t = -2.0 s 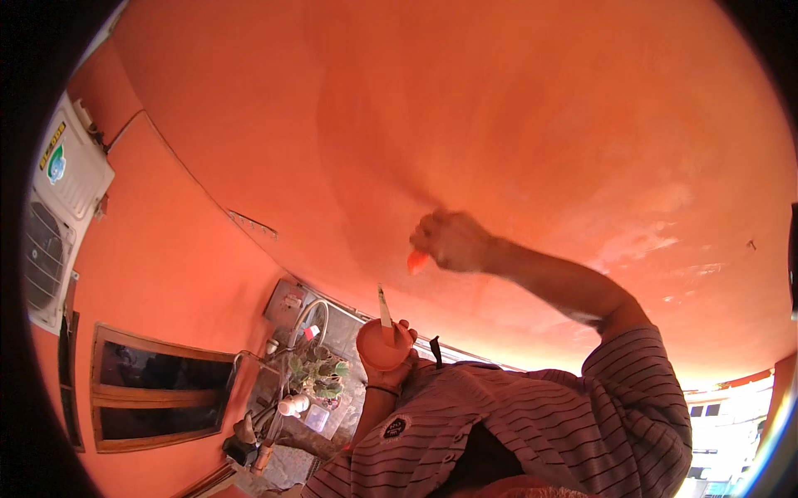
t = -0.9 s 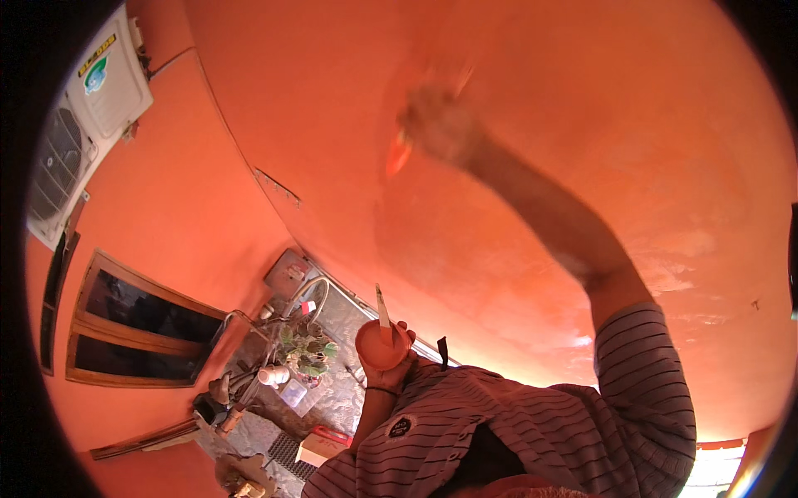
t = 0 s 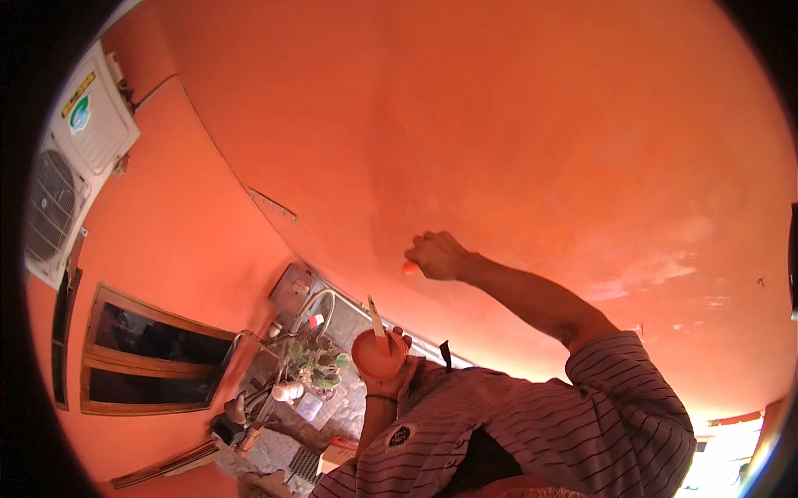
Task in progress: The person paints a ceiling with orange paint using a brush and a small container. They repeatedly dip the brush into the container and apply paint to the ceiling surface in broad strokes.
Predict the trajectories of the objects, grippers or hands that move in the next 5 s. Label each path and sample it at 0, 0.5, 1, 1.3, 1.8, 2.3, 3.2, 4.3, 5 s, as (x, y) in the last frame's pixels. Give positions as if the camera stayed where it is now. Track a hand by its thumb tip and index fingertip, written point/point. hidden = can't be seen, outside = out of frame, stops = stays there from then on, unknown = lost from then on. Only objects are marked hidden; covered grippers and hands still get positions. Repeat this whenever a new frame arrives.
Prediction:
wide paintbrush with orange handle: (418, 259) (509, 333) (519, 344) (517, 348) (514, 360) (600, 294) (592, 289) (517, 305) (540, 291)
small orange paint container with stick: (378, 354) (386, 343) (423, 328) (446, 327) (460, 332) (465, 331) (455, 330) (433, 329) (423, 333)
left hand: (356, 344)/(381, 328) (375, 328)/(397, 315) (421, 309)/(444, 303) (447, 308)/(471, 306) (468, 309)/(492, 313) (469, 308)/(494, 312) (457, 307)/(484, 311) (434, 309)/(461, 306) (426, 314)/(449, 309)
right hand: (422, 263)/(419, 260) (516, 323)/(514, 327) (542, 339)/(532, 342) (540, 363)/(534, 360) (517, 384)/(510, 380) (588, 312)/(579, 315) (579, 309)/(574, 308) (514, 313)/(505, 328) (534, 303)/(529, 310)

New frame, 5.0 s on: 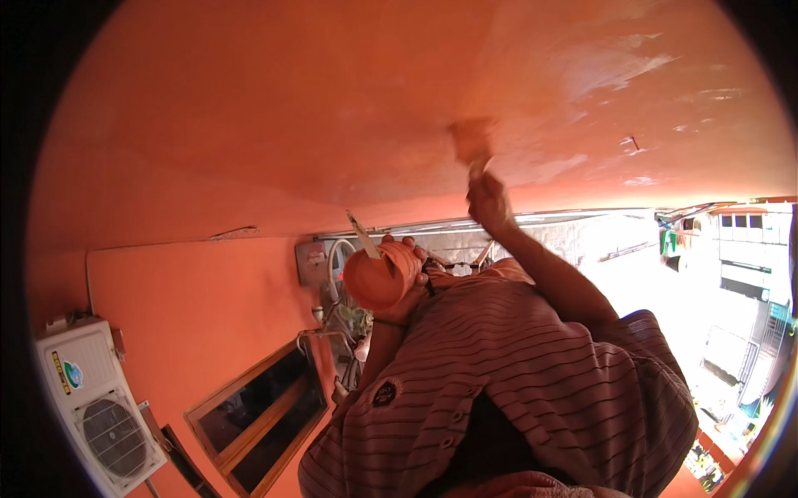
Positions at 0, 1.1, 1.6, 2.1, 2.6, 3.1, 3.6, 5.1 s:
wide paintbrush with orange handle: (475, 152) (437, 171) (460, 87) (412, 114) (391, 159) (433, 39) (333, 118) (290, 156)
small orange paint container with stick: (378, 276) (373, 292) (373, 285) (366, 283) (367, 285) (363, 285) (363, 289) (352, 313)
left hand: (369, 257)/(387, 237) (359, 273)/(376, 253) (359, 270)/(374, 249) (350, 271)/(366, 247) (351, 276)/(362, 253) (345, 276)/(359, 253) (345, 280)/(358, 257) (337, 308)/(341, 283)
right hand: (475, 170)/(475, 179) (436, 174)/(439, 191) (457, 116)/(441, 148) (431, 116)/(420, 135) (391, 177)/(395, 189) (444, 94)/(431, 122) (351, 135)/(357, 161) (281, 175)/(291, 184)

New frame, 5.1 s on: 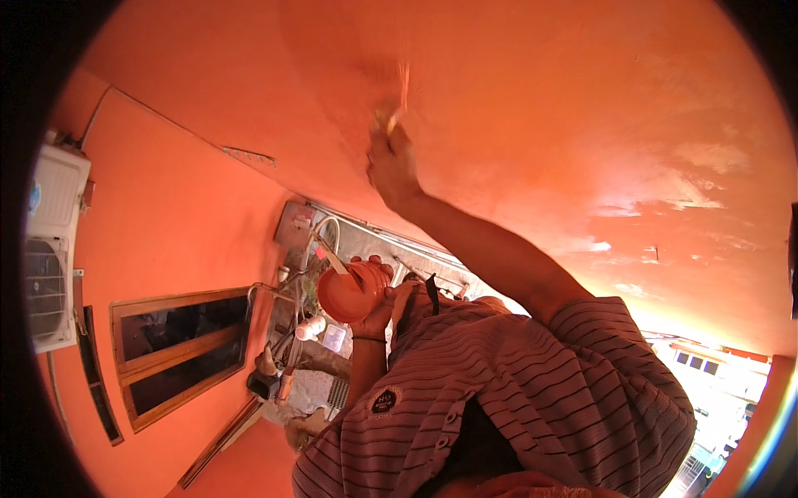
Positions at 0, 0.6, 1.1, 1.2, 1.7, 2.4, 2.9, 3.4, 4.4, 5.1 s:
wide paintbrush with orange handle: (393, 115) (399, 117) (490, 257) (493, 257) (548, 251) (595, 274) (566, 257) (581, 255) (564, 265) (581, 250)
small orange paint container with stick: (352, 291) (348, 288) (367, 269) (376, 265) (429, 256) (497, 252) (509, 250) (508, 247) (485, 235) (485, 233)
left hand: (337, 280)/(355, 257) (334, 278)/(351, 257) (354, 257)/(375, 240) (363, 250)/(387, 235) (422, 236)/(451, 232) (480, 220)/(505, 223) (488, 212)/(515, 218) (487, 212)/(512, 217) (473, 211)/(496, 217) (477, 213)/(504, 220)
right hand: (374, 125)/(375, 140) (385, 139)/(391, 163) (490, 265)/(494, 264) (493, 273)/(491, 264) (568, 254)/(559, 248) (598, 287)/(617, 273) (560, 265)/(570, 255) (585, 262)/(594, 251) (556, 274)/(561, 264) (615, 251)/(605, 249)

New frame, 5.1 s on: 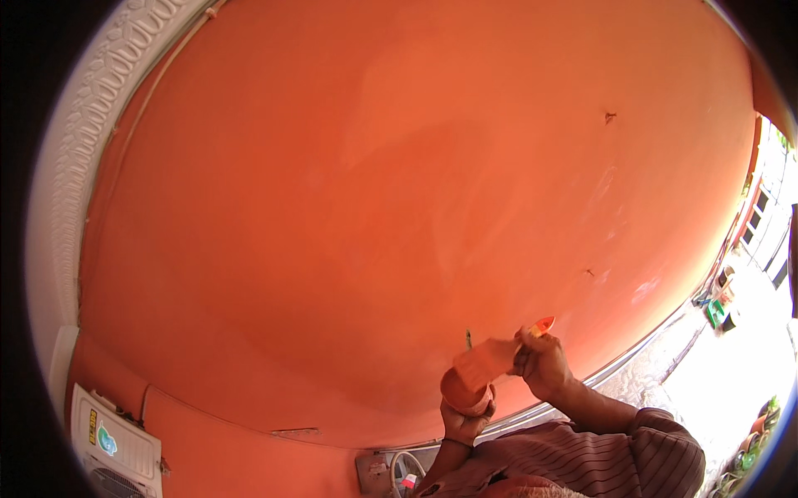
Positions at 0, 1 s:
wide paintbrush with orange handle: (501, 354) (520, 63)
left hand: (449, 384)/(471, 373) (446, 402)/(466, 388)
right hand: (525, 329)/(518, 335) (529, 69)/(531, 61)

